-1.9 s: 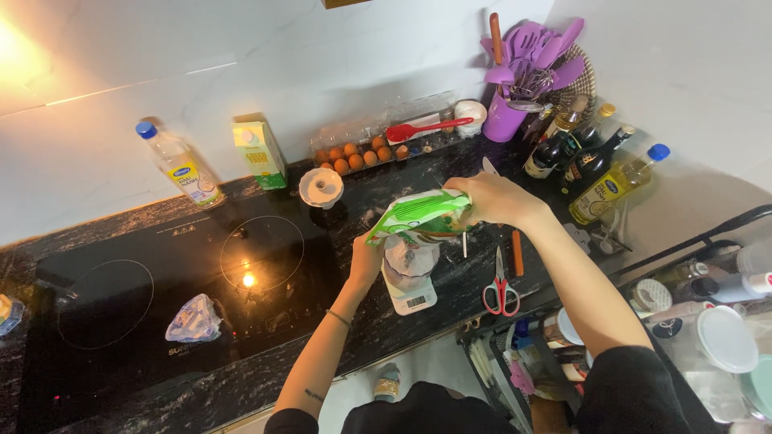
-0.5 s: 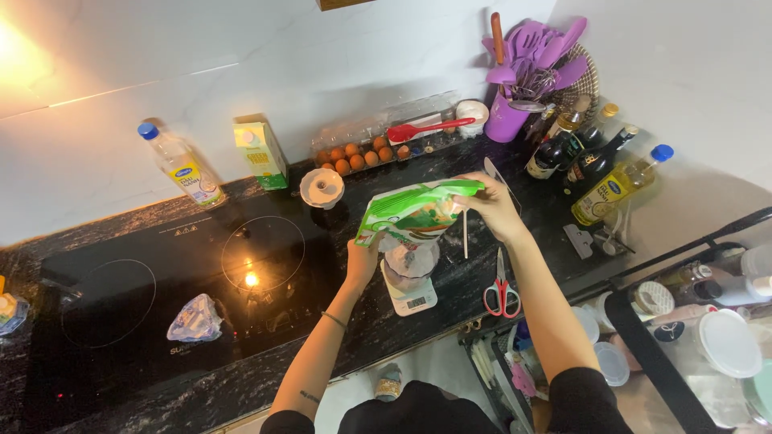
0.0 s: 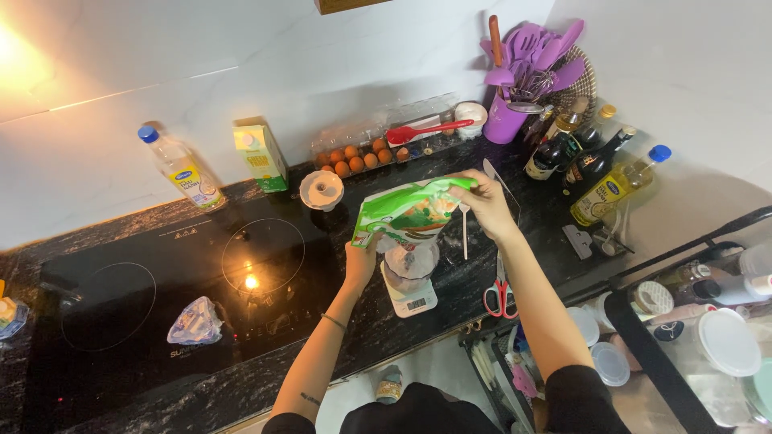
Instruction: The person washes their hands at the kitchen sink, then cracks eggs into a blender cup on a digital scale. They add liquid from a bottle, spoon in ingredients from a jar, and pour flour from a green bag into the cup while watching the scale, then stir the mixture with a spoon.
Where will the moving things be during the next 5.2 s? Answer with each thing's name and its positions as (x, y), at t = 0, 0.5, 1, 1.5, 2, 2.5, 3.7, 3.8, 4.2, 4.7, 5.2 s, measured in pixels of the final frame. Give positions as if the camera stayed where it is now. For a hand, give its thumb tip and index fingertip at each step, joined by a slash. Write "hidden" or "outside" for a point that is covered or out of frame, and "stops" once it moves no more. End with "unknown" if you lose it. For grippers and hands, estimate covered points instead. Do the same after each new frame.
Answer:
left hand: (379, 235)/(379, 231) (380, 232)/(379, 230) (380, 234)/(383, 227) (381, 234)/(383, 228) (380, 234)/(380, 219) (376, 238)/(379, 225) (375, 243)/(378, 227) stops
right hand: (451, 191)/(448, 179) (453, 182)/(449, 170) (461, 179)/(456, 172) (424, 201)/(418, 184) (415, 200)/(407, 182) (413, 176)/(412, 169) (471, 217)/(447, 205) (466, 217)/(443, 206) (414, 230)/(426, 204) (412, 230)/(412, 217) (407, 229)/(409, 219)

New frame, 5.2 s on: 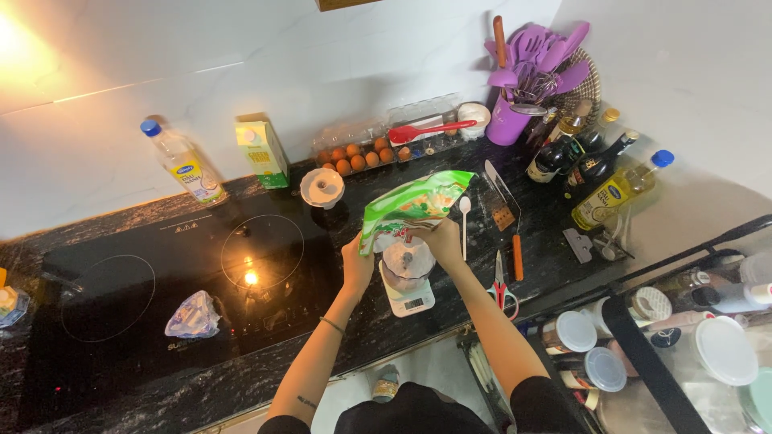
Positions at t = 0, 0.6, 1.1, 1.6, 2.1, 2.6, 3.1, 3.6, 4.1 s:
right hand: (408, 231)/(411, 221) (408, 233)/(409, 224) (409, 232)/(411, 222) (439, 205)/(438, 188) (428, 210)/(429, 193) (416, 227)/(413, 213) (407, 230)/(406, 219) stops

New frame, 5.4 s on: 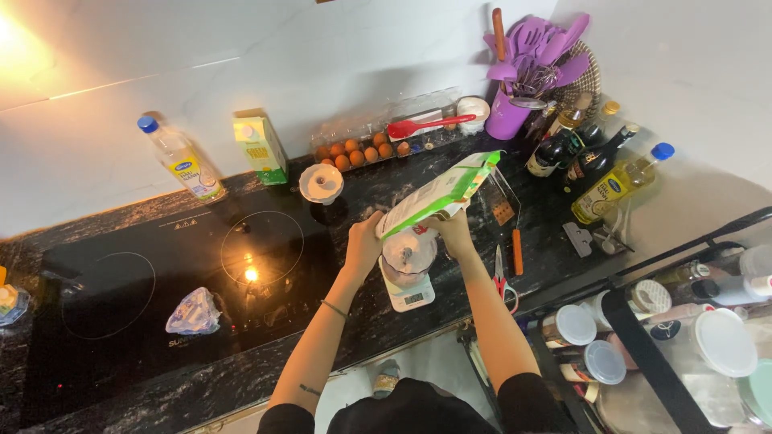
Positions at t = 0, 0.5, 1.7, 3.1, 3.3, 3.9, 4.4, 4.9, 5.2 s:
green and white flour bag: (437, 197) (434, 194) (381, 167) (358, 158) (365, 163) (373, 168) (358, 173) (346, 170) (354, 170)
left hand: (390, 228)/(386, 220) (384, 234)/(387, 226) (373, 189)/(379, 186) (321, 166)/(303, 144) (327, 172)/(296, 149) (366, 192)/(296, 158) (352, 215)/(318, 178) (289, 183)/(249, 154) (322, 154)/(322, 149)
right hand: (423, 222)/(425, 206) (416, 221)/(418, 210) (435, 175)/(429, 156) (394, 205)/(413, 145) (386, 210)/(412, 148) (396, 191)/(415, 156) (378, 195)/(389, 161) (393, 190)/(402, 155) (398, 183)/(410, 148)

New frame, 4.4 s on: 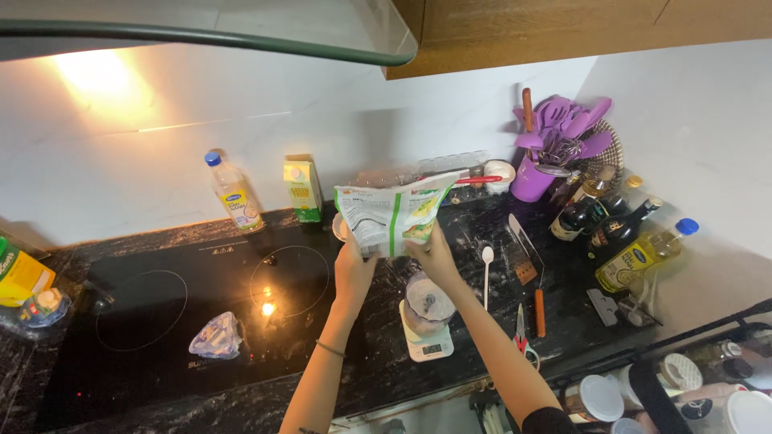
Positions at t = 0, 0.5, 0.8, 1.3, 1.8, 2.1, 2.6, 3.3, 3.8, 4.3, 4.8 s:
green and white flour bag: (392, 218) (381, 215) (391, 216) (374, 205) (386, 200) (401, 219) (408, 229) (345, 200) (240, 223) (302, 218) (313, 206)
left hand: (382, 256)/(356, 220) (335, 220)/(306, 193) (366, 199)/(367, 194) (361, 223)/(364, 210) (349, 231)/(352, 213) (357, 254)/(365, 232) (359, 255)/(369, 234) (352, 260)/(322, 226) (260, 264)/(235, 250) (309, 248)/(286, 238) (296, 252)/(299, 245)
right hand: (408, 241)/(421, 211) (422, 238)/(433, 206) (428, 232)/(443, 200) (399, 235)/(403, 245) (412, 223)/(375, 242) (455, 203)/(407, 189) (437, 197)/(414, 192) (394, 227)/(372, 213) (456, 243)/(440, 235) (535, 300)/(518, 291) (532, 285)/(492, 277)

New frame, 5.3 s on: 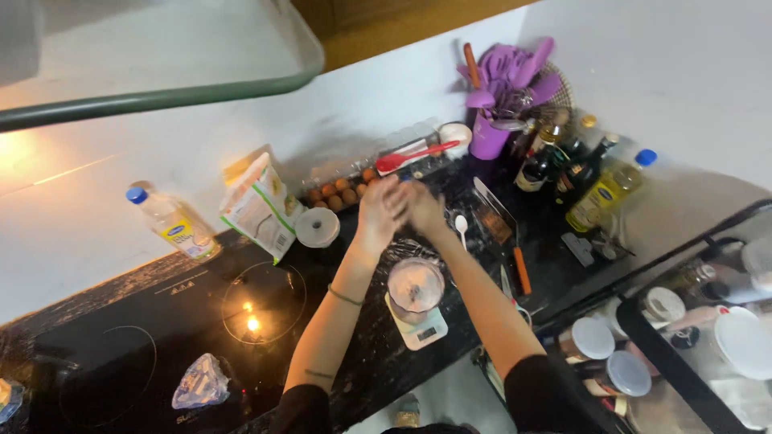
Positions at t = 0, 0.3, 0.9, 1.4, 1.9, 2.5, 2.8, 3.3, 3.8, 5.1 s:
long white plastic spoon: (463, 239) (463, 239) (463, 239) (463, 239) (465, 245) (473, 239) (466, 244) (435, 276) (436, 276) (453, 280)
left hand: (377, 182)/(400, 175) (395, 185)/(416, 166) (383, 211)/(381, 212) (361, 272)/(351, 252) (317, 381)/(296, 370) (335, 360)/(318, 346) (334, 358)/(317, 345) (330, 366)/(313, 352) (327, 374)/(309, 359) (326, 374)/(309, 359)
right hand: (400, 208)/(398, 191) (422, 166)/(397, 161) (470, 217)/(472, 211) (464, 262)/(469, 265) (467, 269)/(482, 271) (490, 244)/(490, 243) (505, 249)/(499, 241) (454, 287)/(446, 275) (449, 279)/(448, 271) (482, 282)/(472, 278)

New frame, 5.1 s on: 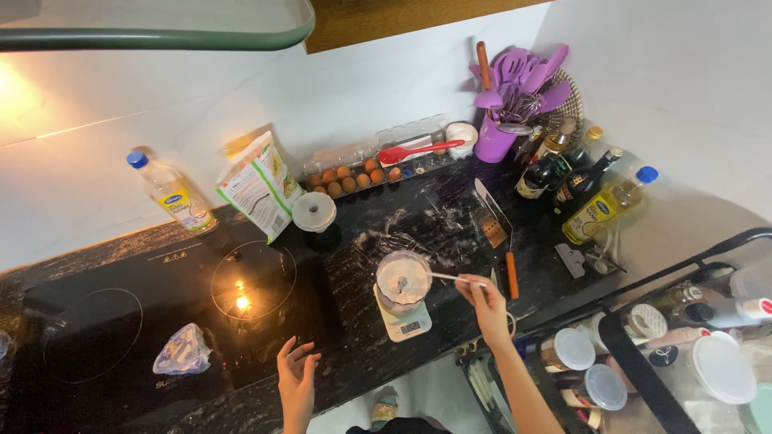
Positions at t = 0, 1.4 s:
long white plastic spoon: (445, 277) (473, 218)
right hand: (475, 283)/(465, 278) (508, 243)/(498, 238)

